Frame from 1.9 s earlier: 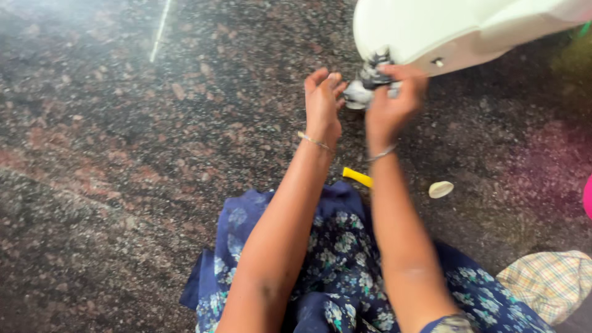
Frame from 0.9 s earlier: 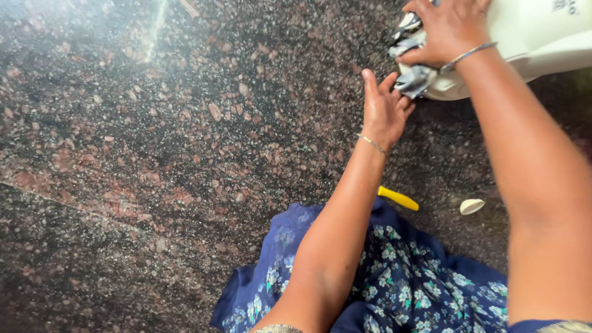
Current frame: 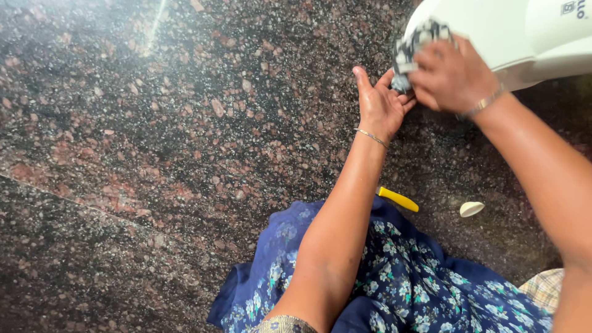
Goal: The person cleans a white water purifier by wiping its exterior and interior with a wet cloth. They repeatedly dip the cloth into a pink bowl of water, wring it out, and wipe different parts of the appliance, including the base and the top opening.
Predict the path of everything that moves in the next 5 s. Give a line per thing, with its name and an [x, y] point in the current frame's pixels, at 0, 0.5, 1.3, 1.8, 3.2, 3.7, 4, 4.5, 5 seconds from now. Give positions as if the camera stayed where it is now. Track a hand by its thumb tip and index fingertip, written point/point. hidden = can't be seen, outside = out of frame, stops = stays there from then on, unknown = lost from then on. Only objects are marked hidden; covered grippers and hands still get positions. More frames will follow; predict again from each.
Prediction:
black and white patterned cloth: [416, 48] [464, 23] [440, 73] outside outside [590, 164] [584, 169] outside hidden
left hand: [354, 69]/[402, 65] [358, 67]/[399, 64] [354, 75]/[392, 68] [393, 80]/[391, 75] [577, 218]/[573, 203] [554, 176]/[571, 160] [588, 156]/[588, 148] outside [552, 162]/[550, 153]
right hand: [418, 90]/[420, 78] [433, 55]/[442, 17] [430, 102]/[417, 87] outside outside outside [590, 167]/outside outside [551, 157]/[552, 144]

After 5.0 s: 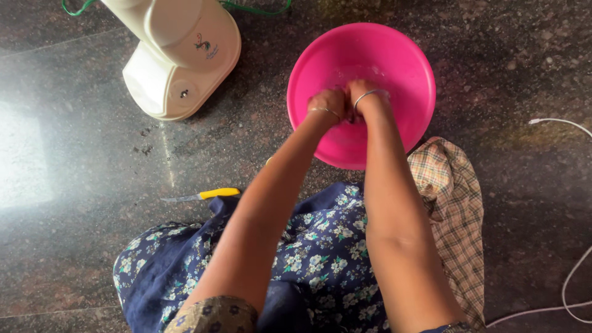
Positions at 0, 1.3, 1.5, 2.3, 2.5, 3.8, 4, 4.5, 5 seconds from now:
black and white patterned cloth: hidden [356, 95] [371, 64] [361, 83] [353, 67] [365, 61] [357, 62] [367, 63] [368, 64]
left hand: [344, 105]/[343, 99] [355, 108]/[348, 60] [377, 86]/[373, 62] [344, 99]/[342, 94] [351, 71]/[352, 53] [355, 70]/[351, 59] [348, 49]/[352, 40] [350, 61]/[357, 46] [374, 62]/[383, 72]
right hand: [352, 100]/[350, 90] [359, 87]/[359, 79] [379, 68]/[377, 52] [359, 89]/[361, 86] [359, 79]/[356, 46] [384, 63]/[379, 48] [368, 81]/[372, 65] [366, 79]/[370, 42] [384, 62]/[391, 48]

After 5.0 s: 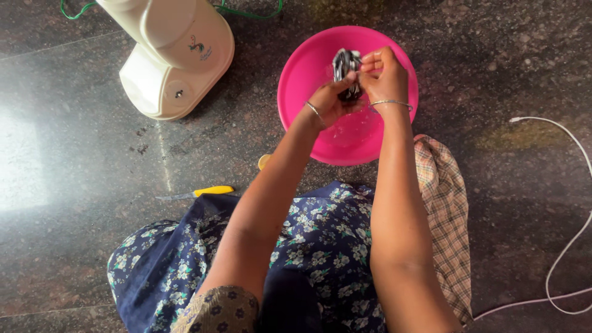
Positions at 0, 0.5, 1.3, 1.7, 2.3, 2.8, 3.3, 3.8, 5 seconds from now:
black and white patterned cloth: [347, 74] [351, 88] [337, 81] [337, 83] hidden hidden hidden hidden [345, 93]
left hand: [352, 71]/[362, 81] [353, 91]/[355, 98] [346, 89]/[346, 73] [334, 98]/[336, 92] [343, 82]/[342, 68] [352, 77]/[349, 75] [327, 93]/[323, 89] [327, 80]/[325, 82] [345, 79]/[341, 75]
right hand: [362, 72]/[367, 58] [364, 60]/[358, 65] [348, 94]/[328, 65] [347, 89]/[329, 68] [342, 81]/[353, 82] [342, 96]/[356, 90] [321, 83]/[313, 57] [329, 86]/[332, 89] [332, 106]/[343, 84]

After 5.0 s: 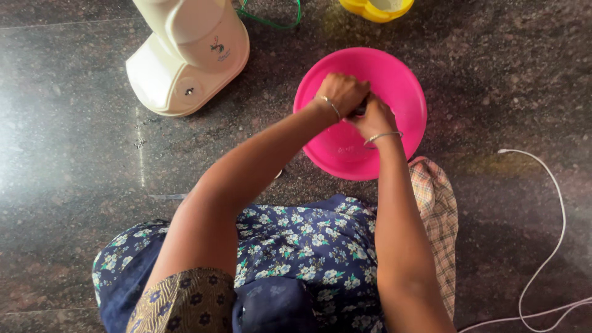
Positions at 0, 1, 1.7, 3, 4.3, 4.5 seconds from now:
black and white patterned cloth: [361, 105] [401, 89] [370, 105] [290, 45] [241, 10] [243, 7]
white appliance base: [188, 50] [188, 50] hidden [240, 71] stops
left hand: [363, 92]/[360, 87] [383, 70]/[378, 76] unknown
right hand: [346, 117]/[360, 96] [430, 68]/[409, 68] [395, 83]/[378, 84] [279, 58]/[291, 41] [252, 6]/[248, 8] outside/[245, 3]

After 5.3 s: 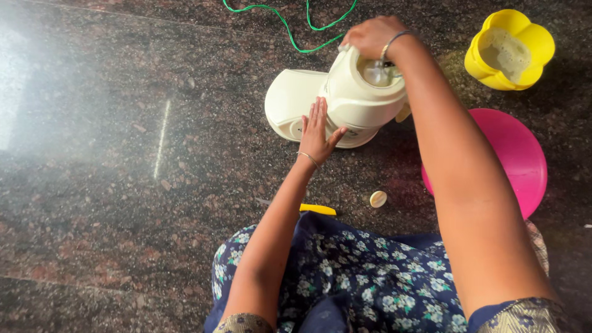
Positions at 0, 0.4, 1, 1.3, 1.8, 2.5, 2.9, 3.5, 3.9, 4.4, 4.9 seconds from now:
black and white patterned cloth: [346, 46] [368, 80] [388, 53] [374, 60] [374, 50] [372, 47] [377, 43] [361, 52] [360, 46] [381, 43] [371, 54]
left hand: [347, 129]/[321, 97] [345, 123]/[319, 94] [344, 126]/[317, 96] [343, 126]/[317, 95] [345, 127]/[319, 95] [345, 128]/[320, 96] [344, 128]/[320, 96] [330, 126]/[304, 94] [336, 124]/[309, 91] stops
right hand: [356, 43]/[348, 44] [338, 101]/[333, 78] [398, 56]/[403, 50] [375, 76]/[385, 81] [370, 59]/[376, 69] [374, 55]/[379, 56] [381, 51]/[386, 55] [360, 75]/[367, 71] [360, 58]/[364, 61] [388, 47]/[390, 43] [378, 52]/[367, 28]

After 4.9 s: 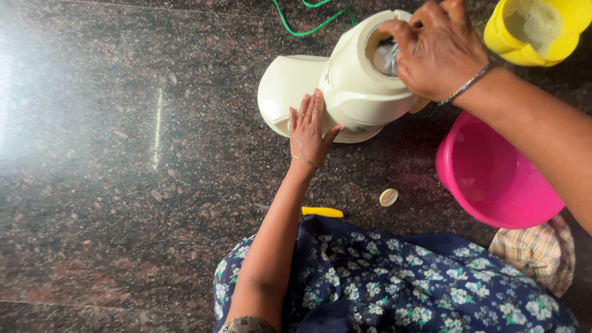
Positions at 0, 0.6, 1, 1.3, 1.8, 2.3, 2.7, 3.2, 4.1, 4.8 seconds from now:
black and white patterned cloth: [390, 57] [392, 68] [387, 62] [414, 101] [354, 113] [389, 76] [374, 104] [301, 50] [290, 116] [393, 149]
left hand: [344, 128]/[317, 91] [345, 130]/[319, 93] [342, 130]/[315, 94] [333, 108]/[321, 82] [361, 75]/[357, 62] [364, 87]/[351, 47] [339, 85]/[336, 54] [243, 131]/[241, 123] [264, 147]/[263, 142] [405, 158]/[396, 151]
right hand: [399, 55]/[388, 28] [392, 62]/[388, 59] [411, 60]/[402, 58] [448, 79]/[444, 77] [348, 129]/[345, 121] [415, 58]/[408, 44] [348, 116]/[379, 97] [275, 70]/[277, 42] [293, 134]/[281, 118] [512, 245]/[527, 240]

